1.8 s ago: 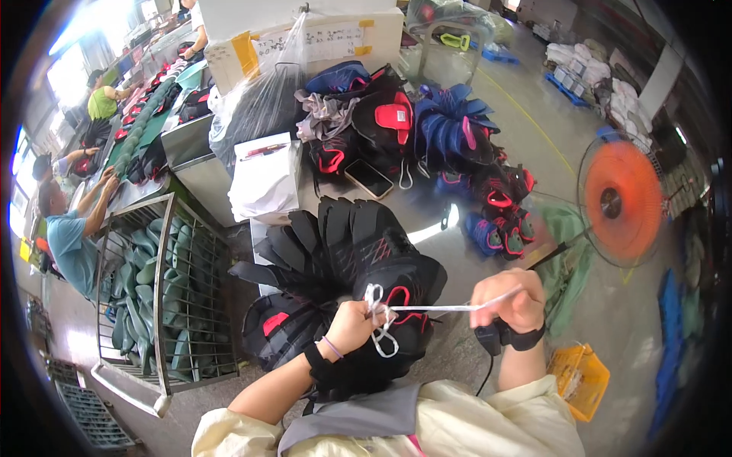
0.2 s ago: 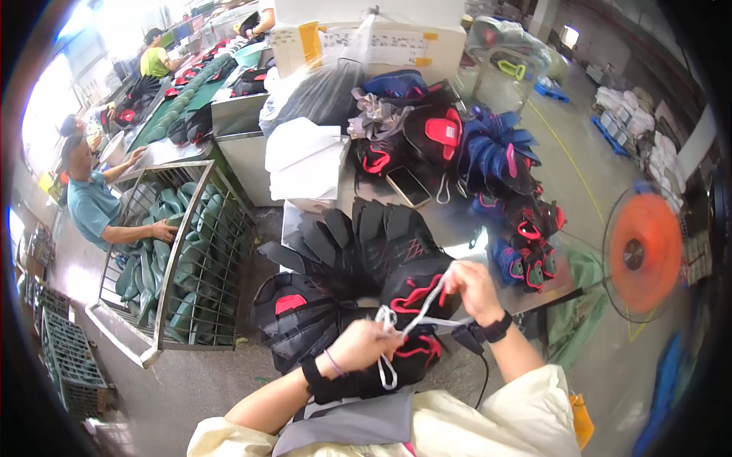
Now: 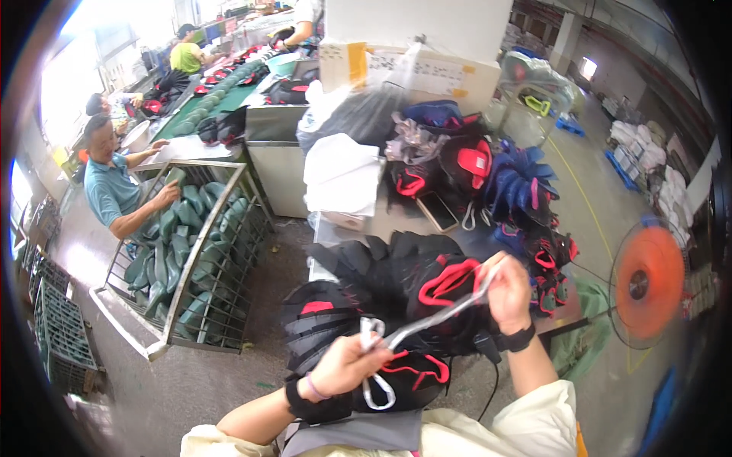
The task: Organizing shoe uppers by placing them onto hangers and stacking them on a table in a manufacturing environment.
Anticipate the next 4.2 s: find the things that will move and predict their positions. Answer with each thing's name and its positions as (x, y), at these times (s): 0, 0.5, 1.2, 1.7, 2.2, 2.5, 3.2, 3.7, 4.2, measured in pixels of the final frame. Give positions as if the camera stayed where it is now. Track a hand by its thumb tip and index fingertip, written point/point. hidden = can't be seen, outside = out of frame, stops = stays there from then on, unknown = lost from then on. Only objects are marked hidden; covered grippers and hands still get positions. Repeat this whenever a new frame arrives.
bundle of black and red shoe uppers: (380, 306) (197, 316) (168, 201) (181, 138) (212, 92) (241, 55) (273, 86) (260, 89) (260, 89)
white string ties: (387, 340) (98, 342) (68, 209) (96, 130) (144, 90) (221, 73) (259, 113) (209, 93) (256, 123)
left hand: (387, 355)/(387, 361) (103, 330)/(106, 340) (81, 222)/(82, 231) (96, 155)/(95, 169) (146, 86)/(149, 91) (222, 65)/(225, 61) (249, 106)/(257, 108) (225, 107)/(225, 88) (259, 147)/(257, 121)
right hand: (509, 261)/(498, 281) (349, 186)/(362, 220) (231, 82)/(237, 94) (231, 58)/(237, 64) (252, 15)/(251, 21) (280, 17)/(278, 24) (329, 40)/(328, 45) (229, 50)/(239, 57) (260, 116)/(263, 134)

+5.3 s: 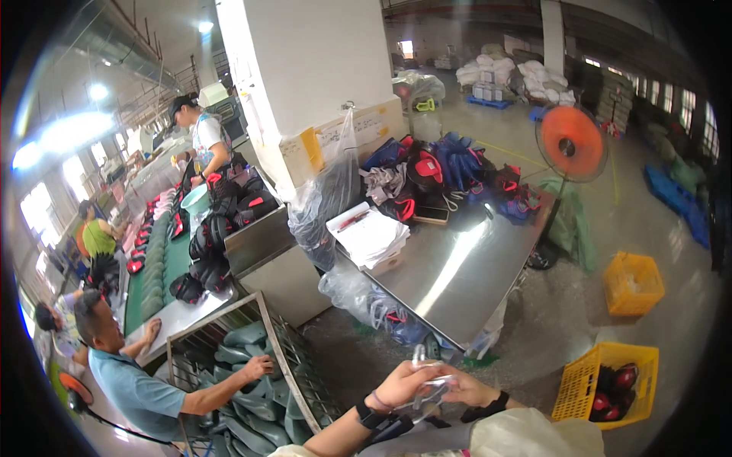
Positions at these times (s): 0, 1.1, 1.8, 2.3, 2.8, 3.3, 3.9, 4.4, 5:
white string ties: (430, 380) (482, 415) (494, 400) (497, 365) (472, 344) (462, 332) (486, 335) (485, 352) (443, 306)
left hand: (432, 368)/(444, 373) (474, 412)/(465, 416) (490, 398)/(499, 391) (491, 382)/(502, 360) (465, 349)/(470, 344) (459, 330)/(451, 332) (476, 331)/(472, 330) (468, 350)/(464, 348) (436, 285)/(437, 289)
right hand: (439, 395)/(431, 367) (516, 423)/(516, 427) (518, 388)/(503, 398) (492, 375)/(490, 372) (474, 361)/(468, 359) (475, 330)/(473, 332) (504, 332)/(507, 332) (502, 352)/(508, 354) (469, 338)/(468, 338)

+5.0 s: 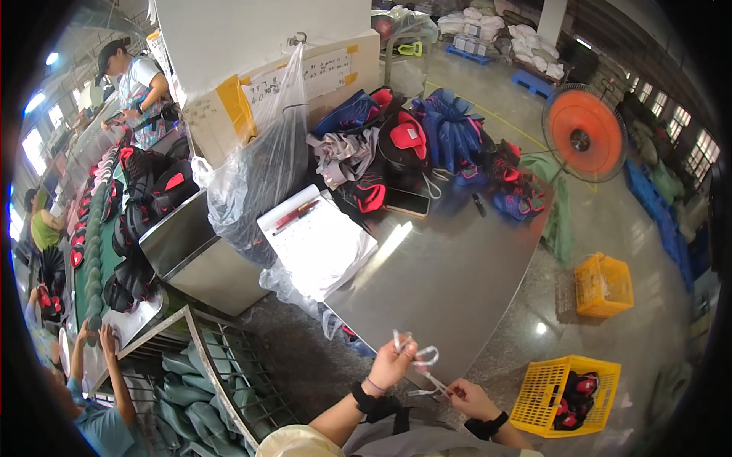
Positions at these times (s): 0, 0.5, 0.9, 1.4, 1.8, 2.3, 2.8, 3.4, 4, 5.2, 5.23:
white string ties: (420, 363) (404, 356) (383, 352) (451, 362) (520, 375) (564, 372) (587, 320) (597, 315) (620, 295) hidden hidden
left hand: (414, 344)/(415, 348) (393, 332)/(398, 340) (358, 325)/(359, 324) (432, 333)/(435, 329) (501, 365)/(508, 365) (571, 359)/(568, 350) (593, 313)/(594, 314) (600, 315)/(600, 315) (618, 292)/(616, 291) (646, 340)/(644, 341) (646, 341)/(644, 341)
right hand: (448, 399)/(447, 395) (443, 398)/(439, 393) (440, 391)/(435, 396) (498, 391)/(487, 391) (542, 405)/(535, 402) (554, 413)/(551, 409) (584, 339)/(585, 332) (595, 319)/(591, 321) (611, 353)/(607, 354) (650, 387)/(645, 389) (649, 388)/(645, 390)

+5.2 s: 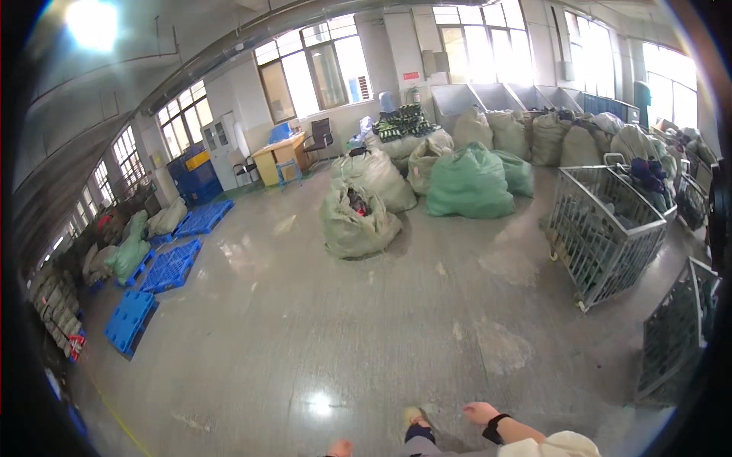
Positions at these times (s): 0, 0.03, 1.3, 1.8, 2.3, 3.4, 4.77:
bundle of black and red shoe uppers: (357, 203) (357, 203) (357, 203) (363, 197) (365, 208) (384, 195) (440, 180)
left hand: (355, 442)/(355, 439) (355, 438)/(354, 436) (359, 292)/(358, 296) (372, 210)/(367, 211) (384, 212)/(378, 217) (427, 145)/(436, 148) (450, 181)/(455, 182)
right hand: (468, 411)/(466, 411) (468, 408)/(467, 409) (422, 239)/(426, 243) (451, 202)/(453, 206) (425, 165)/(427, 167) (373, 211)/(371, 212) (343, 217)/(337, 214)

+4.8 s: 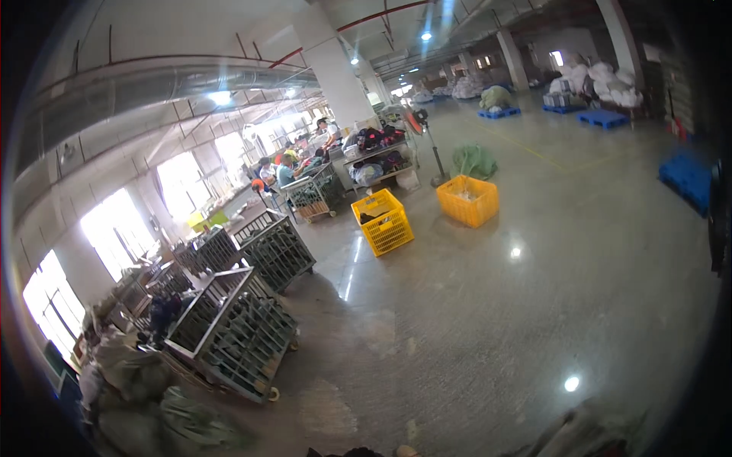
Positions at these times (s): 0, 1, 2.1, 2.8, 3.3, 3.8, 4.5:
bundle of black and red shoe uppers: (349, 452) (304, 299) (294, 192) (306, 165) (312, 162) (317, 146) (316, 153)
bundle of black and red shoe uppers: hidden (432, 311) (357, 195) (356, 178) (371, 197) hidden hidden
left hand: outside (299, 327)/(299, 327) (292, 210)/(292, 211) (298, 178)/(298, 180) (310, 169)/(310, 169) (312, 155)/(312, 155) (314, 153)/(313, 153)

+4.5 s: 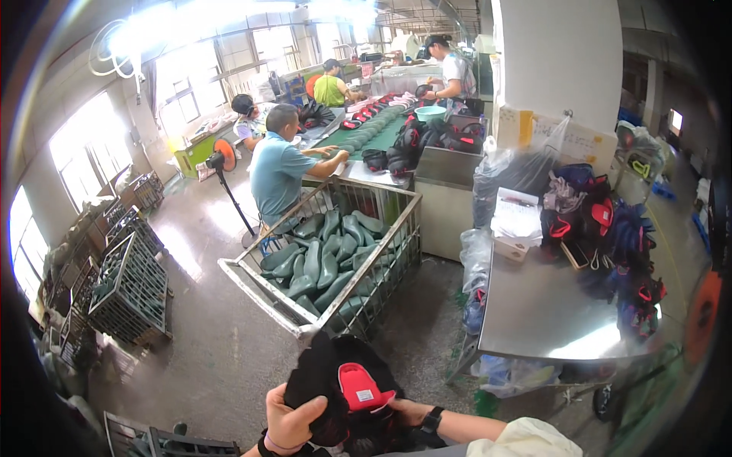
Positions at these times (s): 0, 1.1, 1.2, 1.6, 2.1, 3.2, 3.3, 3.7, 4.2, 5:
bundle of black and red shoe uppers: (349, 394) (593, 296) (571, 323) (560, 310) (556, 332) (570, 322) (574, 310) (556, 297) (567, 302) (567, 294)
left hand: (323, 399)/(321, 384) (506, 276)/(503, 268) (473, 291)/(474, 292) (497, 253)/(484, 236) (513, 323)/(534, 303) (534, 335)/(543, 329) (537, 329)/(542, 322) (539, 330)/(535, 327) (545, 321)/(547, 328) (556, 329)/(561, 320)
right hand: (387, 399)/(366, 400) (588, 334)/(602, 321) (559, 356)/(571, 345) (536, 359)/(544, 339) (525, 394)/(541, 382) (625, 354)/(630, 356) (635, 320)/(642, 320) (564, 345)/(570, 329) (561, 349)/(569, 325) (572, 320)/(567, 324)

